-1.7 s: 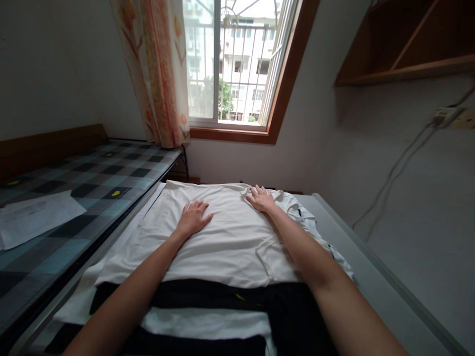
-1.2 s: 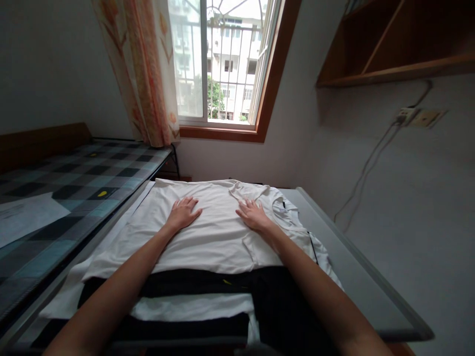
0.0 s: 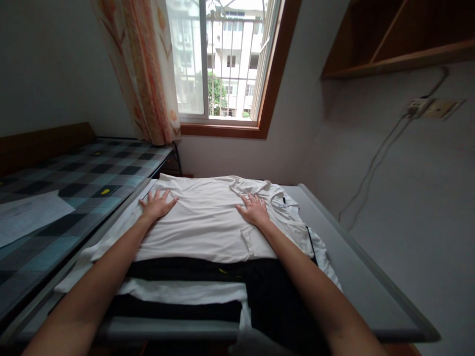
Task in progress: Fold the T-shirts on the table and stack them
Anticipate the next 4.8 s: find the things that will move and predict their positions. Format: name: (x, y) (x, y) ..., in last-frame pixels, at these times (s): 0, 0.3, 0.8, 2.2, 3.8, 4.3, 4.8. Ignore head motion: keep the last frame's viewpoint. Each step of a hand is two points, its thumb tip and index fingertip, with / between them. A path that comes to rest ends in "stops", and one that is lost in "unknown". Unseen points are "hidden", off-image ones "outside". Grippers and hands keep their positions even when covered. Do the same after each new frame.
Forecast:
cream white T-shirt: (213, 219) (213, 214) (213, 215) (214, 209) (217, 203) stops
left hand: (178, 197)/(169, 190) (179, 194)/(171, 188) (179, 211)/(177, 214) (193, 234)/(187, 237) (150, 206)/(151, 205) unknown

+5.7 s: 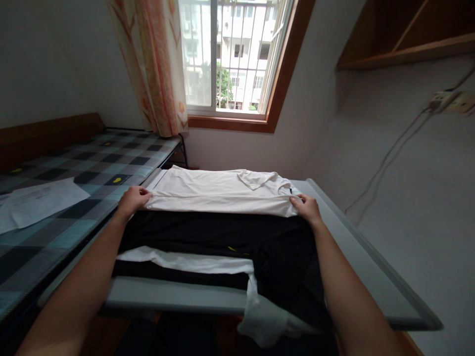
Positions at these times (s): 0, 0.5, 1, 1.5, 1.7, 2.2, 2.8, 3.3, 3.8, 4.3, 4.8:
left hand: (152, 196)/(148, 196) (154, 195)/(149, 194) (153, 191)/(150, 191) (145, 180)/(145, 181) (148, 182)/(147, 184) (151, 181)/(145, 183) (153, 185)/(148, 186) (167, 187)/(168, 185) (168, 193)/(170, 190) (166, 188)/(167, 187) (180, 192)/(179, 186)
right hand: (290, 199)/(291, 199) (290, 199)/(291, 200) (290, 198)/(293, 198) (294, 200)/(291, 201) (290, 197)/(292, 197) (291, 198)/(293, 198) (293, 197)/(294, 198) (289, 195)/(290, 191) (261, 203)/(261, 198) (260, 205)/(263, 196) (271, 201)/(278, 194)

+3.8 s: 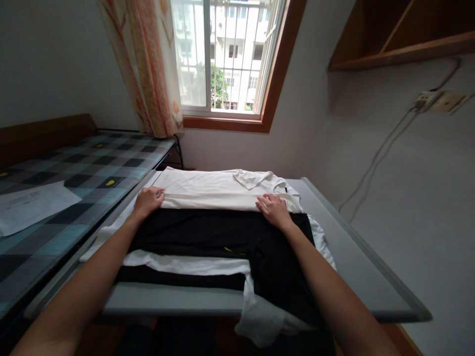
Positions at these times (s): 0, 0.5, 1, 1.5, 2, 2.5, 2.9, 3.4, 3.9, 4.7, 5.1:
left hand: (163, 195)/(165, 192) (161, 190)/(162, 189) (175, 194)/(174, 187) (188, 207)/(190, 194) (175, 198)/(175, 196) (175, 200)/(174, 191) (176, 201)/(182, 195) (176, 201)/(184, 194) (175, 201)/(175, 189) (182, 208)/(185, 200) (155, 209)/(164, 204)
right hand: (257, 202)/(257, 198) (257, 204)/(259, 196) (267, 200)/(273, 193) (250, 207)/(253, 196) stops

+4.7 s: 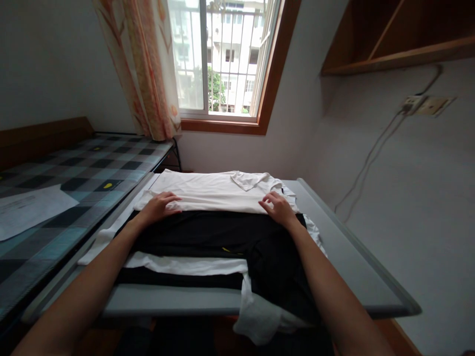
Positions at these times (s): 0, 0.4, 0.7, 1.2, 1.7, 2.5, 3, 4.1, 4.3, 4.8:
cream white T-shirt: (217, 193) (217, 193) (217, 192) (218, 193) (219, 192) (217, 193) (215, 202) (217, 205) stops
left hand: (180, 209)/(183, 202) (153, 211)/(163, 206) (157, 202)/(161, 198) (146, 204)/(155, 199) (146, 201)/(150, 200) (138, 205)/(141, 205) (126, 221)/(128, 224) (163, 182)/(169, 176) (171, 182)/(172, 181) (164, 182)/(167, 181)
right hand: (260, 202)/(260, 203) (265, 216)/(261, 213) (269, 211)/(266, 210) (283, 212)/(277, 211) (285, 208)/(281, 208) (290, 210)/(284, 210) (297, 225)/(289, 227) (265, 181)/(266, 178) (263, 183)/(264, 183) (266, 185)/(267, 184)

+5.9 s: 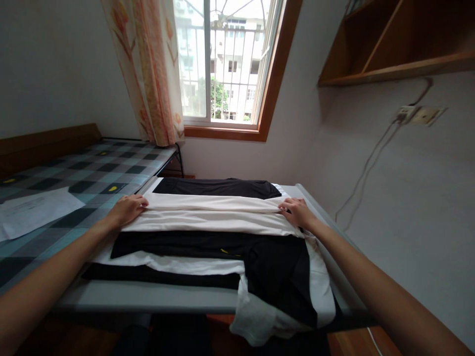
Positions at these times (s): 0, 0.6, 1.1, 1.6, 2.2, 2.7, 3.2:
left hand: (144, 208)/(147, 209) (149, 208)/(151, 208) (147, 200)/(146, 201) (149, 202)/(144, 199) (145, 193)/(145, 192) unknown

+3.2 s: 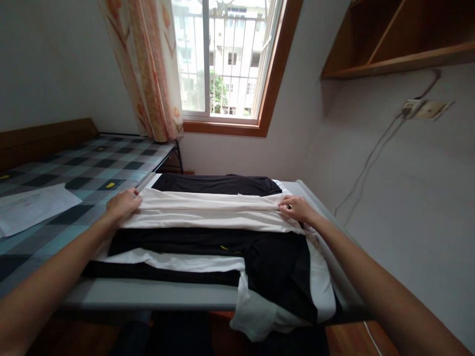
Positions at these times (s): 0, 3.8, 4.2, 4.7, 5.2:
cream white T-shirt: (212, 212) (217, 211) (233, 212) stops
left hand: (144, 198)/(141, 196) (163, 192)/(161, 182) (209, 205)/(207, 198) (184, 196)/(179, 194) (187, 190)/(185, 191)
right hand: (279, 206)/(277, 209) (255, 202)/(254, 199) stops

